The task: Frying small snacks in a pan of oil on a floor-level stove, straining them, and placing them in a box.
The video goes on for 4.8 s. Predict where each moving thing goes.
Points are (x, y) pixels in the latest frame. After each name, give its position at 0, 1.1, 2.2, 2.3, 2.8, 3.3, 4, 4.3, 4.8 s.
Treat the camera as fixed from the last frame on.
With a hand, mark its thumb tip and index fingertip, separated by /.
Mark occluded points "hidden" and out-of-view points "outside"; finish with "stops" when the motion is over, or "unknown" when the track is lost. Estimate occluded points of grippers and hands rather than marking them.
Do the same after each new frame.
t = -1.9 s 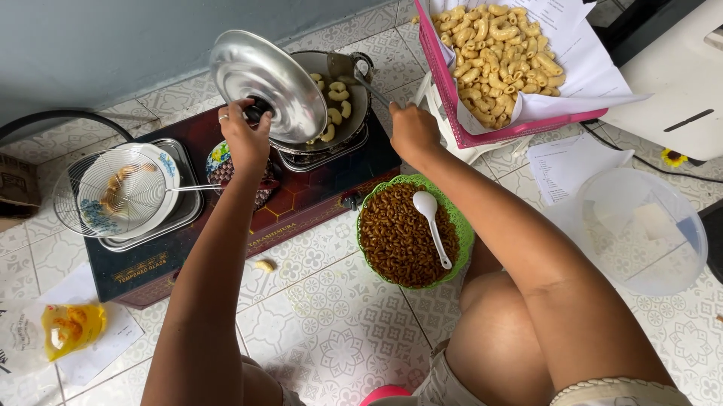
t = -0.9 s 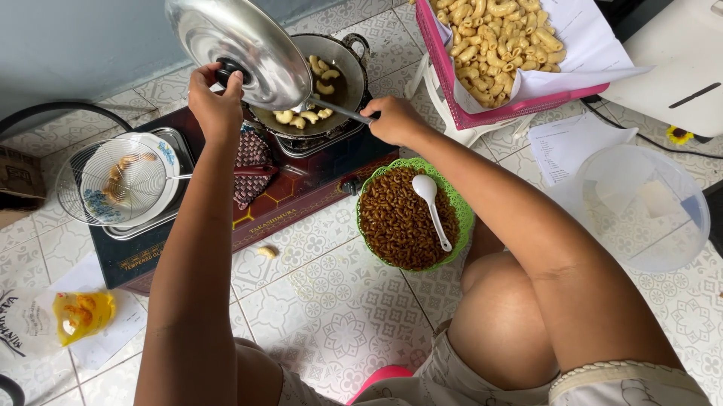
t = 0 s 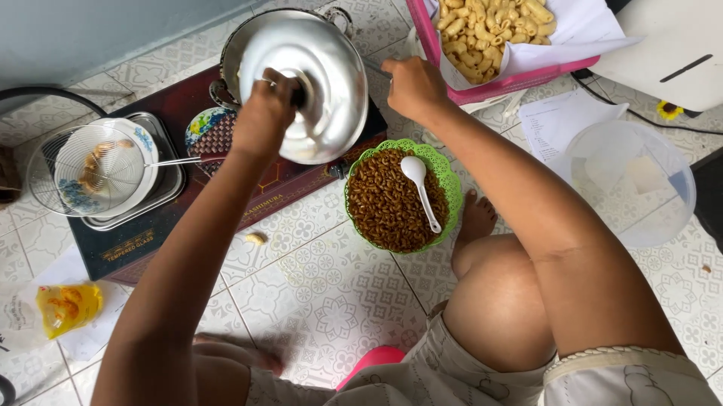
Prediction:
round metal lid with black knob: (303, 90) (366, 164) (362, 172) stops
metal slotted spatula: (373, 65) (327, 62) (342, 55) (331, 70) (315, 76) (328, 62) (299, 77) (289, 97) (329, 45)
wire strainer with red handle: (93, 169) (93, 169) (93, 169) (93, 169) (98, 175) (97, 179) (100, 177) (103, 168) (123, 74)
batch of puffed macaroni snacks: hidden (291, 66) (281, 75) (278, 75) (281, 78) (281, 79) (285, 94) (278, 76) (292, 75)
left hand: (289, 108)/(280, 76) (376, 174)/(379, 173) (261, 174)/(263, 179) (259, 176)/(263, 180) (254, 164)/(256, 172) (254, 155)/(252, 164) (250, 159)/(245, 175) (243, 176)/(242, 181) (221, 188)/(219, 191)
right hand: (403, 86)/(383, 66) (360, 99)/(358, 86) (384, 93)/(379, 78) (374, 93)/(369, 84) (371, 96)/(366, 87) (376, 93)/(371, 85) (366, 107)/(360, 97) (352, 115)/(346, 107) (387, 84)/(376, 72)

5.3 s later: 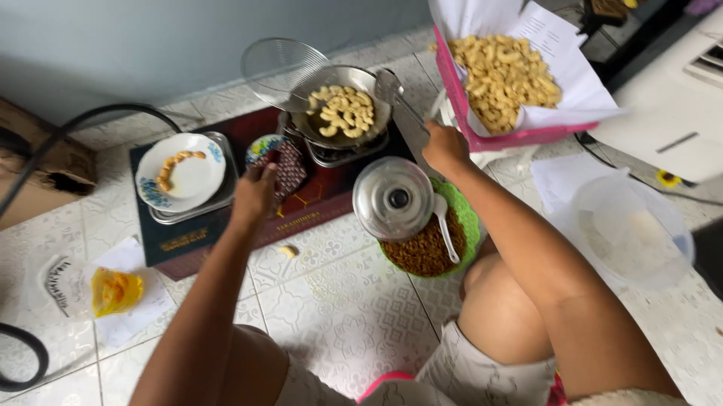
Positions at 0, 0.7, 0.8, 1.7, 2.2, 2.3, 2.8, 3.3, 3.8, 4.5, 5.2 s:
metal slotted spatula: (401, 98) (357, 138) (354, 137) (359, 133) (352, 118) (355, 109) (349, 131) (383, 91) (360, 126) (375, 119) (386, 103)
wire strainer with red handle: (286, 74) (292, 64) (291, 67) (292, 73) (289, 74) (289, 77) (288, 79) (299, 81) (294, 85) (302, 85) (313, 104)
left hand: (277, 166)/(274, 172) (279, 160)/(274, 162) (278, 159)/(274, 161) (281, 157)/(275, 154) (279, 154)/(273, 151) (279, 154)/(272, 151) (277, 156)/(267, 152) (283, 158)/(275, 155) (283, 156)/(272, 153) (285, 161)/(278, 152) (300, 154)/(290, 149)
right hand: (433, 144)/(427, 131) (385, 156)/(387, 151) (386, 157)/(385, 151) (390, 154)/(391, 148) (391, 146)/(389, 139) (396, 141)/(392, 133) (388, 157)/(384, 148) (415, 139)/(413, 124) (392, 147)/(391, 141) (415, 148)/(408, 138) (419, 138)/(415, 129)

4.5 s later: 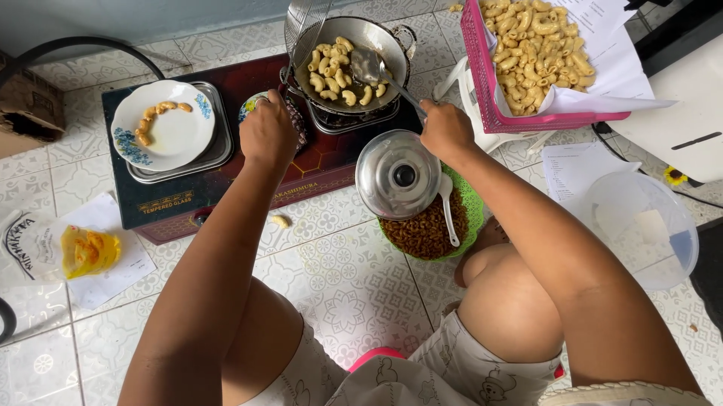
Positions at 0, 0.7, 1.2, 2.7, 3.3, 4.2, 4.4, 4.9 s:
metal slotted spatula: (387, 80) (401, 62) (390, 68) (384, 70) (392, 82) (385, 62) (381, 44) (409, 6)
wire strainer with red handle: (306, 29) (317, 55) (336, 66) (336, 66) (344, 70) (353, 69) (349, 64) (341, 21)
batch of puffed macaroni snacks: (338, 72) (360, 69) (354, 71) (341, 78) (352, 77) (356, 75) (353, 69) (348, 28)
left hand: (281, 121)/(272, 110) (297, 114)/(286, 107) (306, 119)/(298, 127) (299, 126)/(292, 126) (315, 132)/(308, 141) (333, 141)/(319, 147) (336, 143)/(326, 155) (319, 123)/(313, 137)
right hand: (429, 119)/(422, 106) (435, 107)/(430, 96) (417, 111)/(418, 97) (426, 94)/(424, 104) (430, 93)/(431, 105) (410, 95)/(403, 79) (423, 101)/(414, 74) (463, 79)/(454, 52)

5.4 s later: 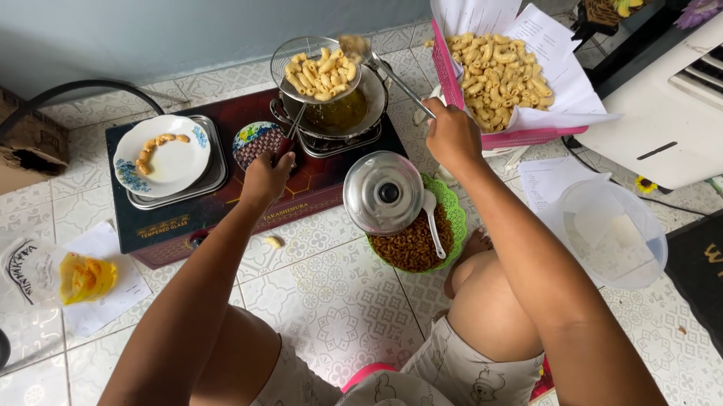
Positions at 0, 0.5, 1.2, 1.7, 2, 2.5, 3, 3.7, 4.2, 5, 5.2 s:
metal slotted spatula: (382, 65) (377, 57) (381, 75) (387, 74) (387, 75) (387, 78) (389, 76) (379, 86) (378, 68) (379, 91) (379, 91)
wire strainer with red handle: (315, 71) (321, 71) (326, 70) (327, 70) (324, 71) (325, 74) (324, 78) (332, 76) (322, 78) (330, 60) (330, 58)
batch of puffed macaroni snacks: (321, 73) (326, 74) (330, 72) (331, 73) (327, 73) (329, 77) (329, 81) (336, 82) (326, 82) (334, 62) (334, 62)
right hand: (433, 122)/(422, 107) (438, 123)/(426, 105) (443, 131)/(429, 112) (447, 133)/(435, 117) (445, 136)/(433, 118) (448, 137)/(437, 121) (448, 136)/(437, 120) (426, 140)/(415, 126) (439, 131)/(428, 115) (428, 142)/(419, 131) (425, 142)/(416, 130)

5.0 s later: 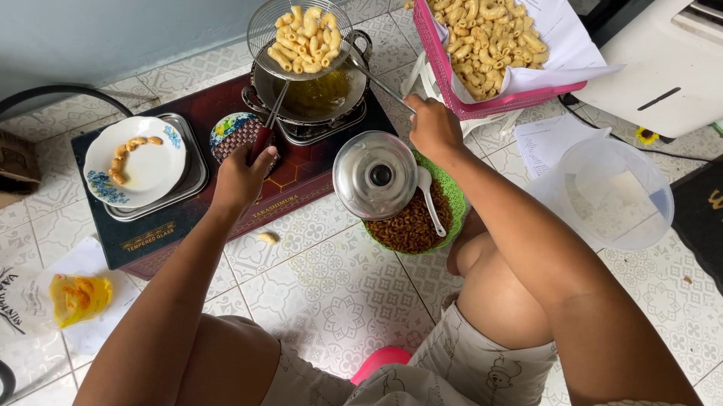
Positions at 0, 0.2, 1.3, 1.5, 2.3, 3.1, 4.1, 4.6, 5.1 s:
batch of puffed macaroni snacks: (305, 39) (304, 39) (299, 44) (298, 39) (294, 42) (298, 53) (311, 33) (307, 39) (299, 42)

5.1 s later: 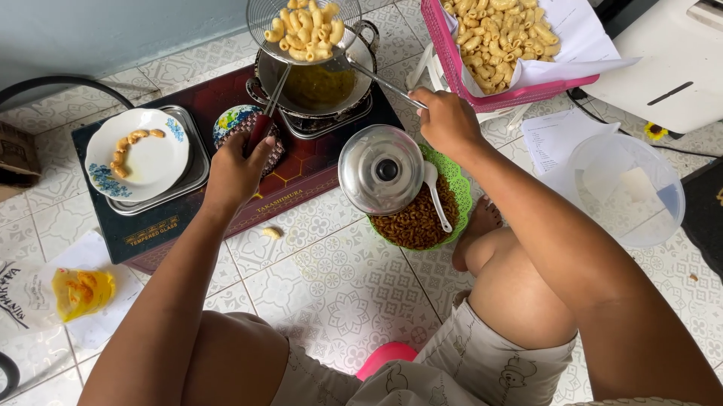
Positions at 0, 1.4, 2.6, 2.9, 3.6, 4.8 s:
metal slotted spatula: (359, 68) (370, 50) (367, 57) (367, 47) (367, 47) (371, 40)
wire strainer with red handle: (304, 23) (311, 22) (303, 18) (303, 19) (301, 17) (295, 7)
batch of puffed macaroni snacks: (305, 30) (312, 27) (304, 26) (304, 27) (304, 27) (299, 10)
right hand: (422, 112)/(412, 105) (430, 102)/(417, 92) (428, 104)/(418, 95) (428, 100)/(416, 89) (429, 101)/(418, 90) (426, 94)/(414, 74)

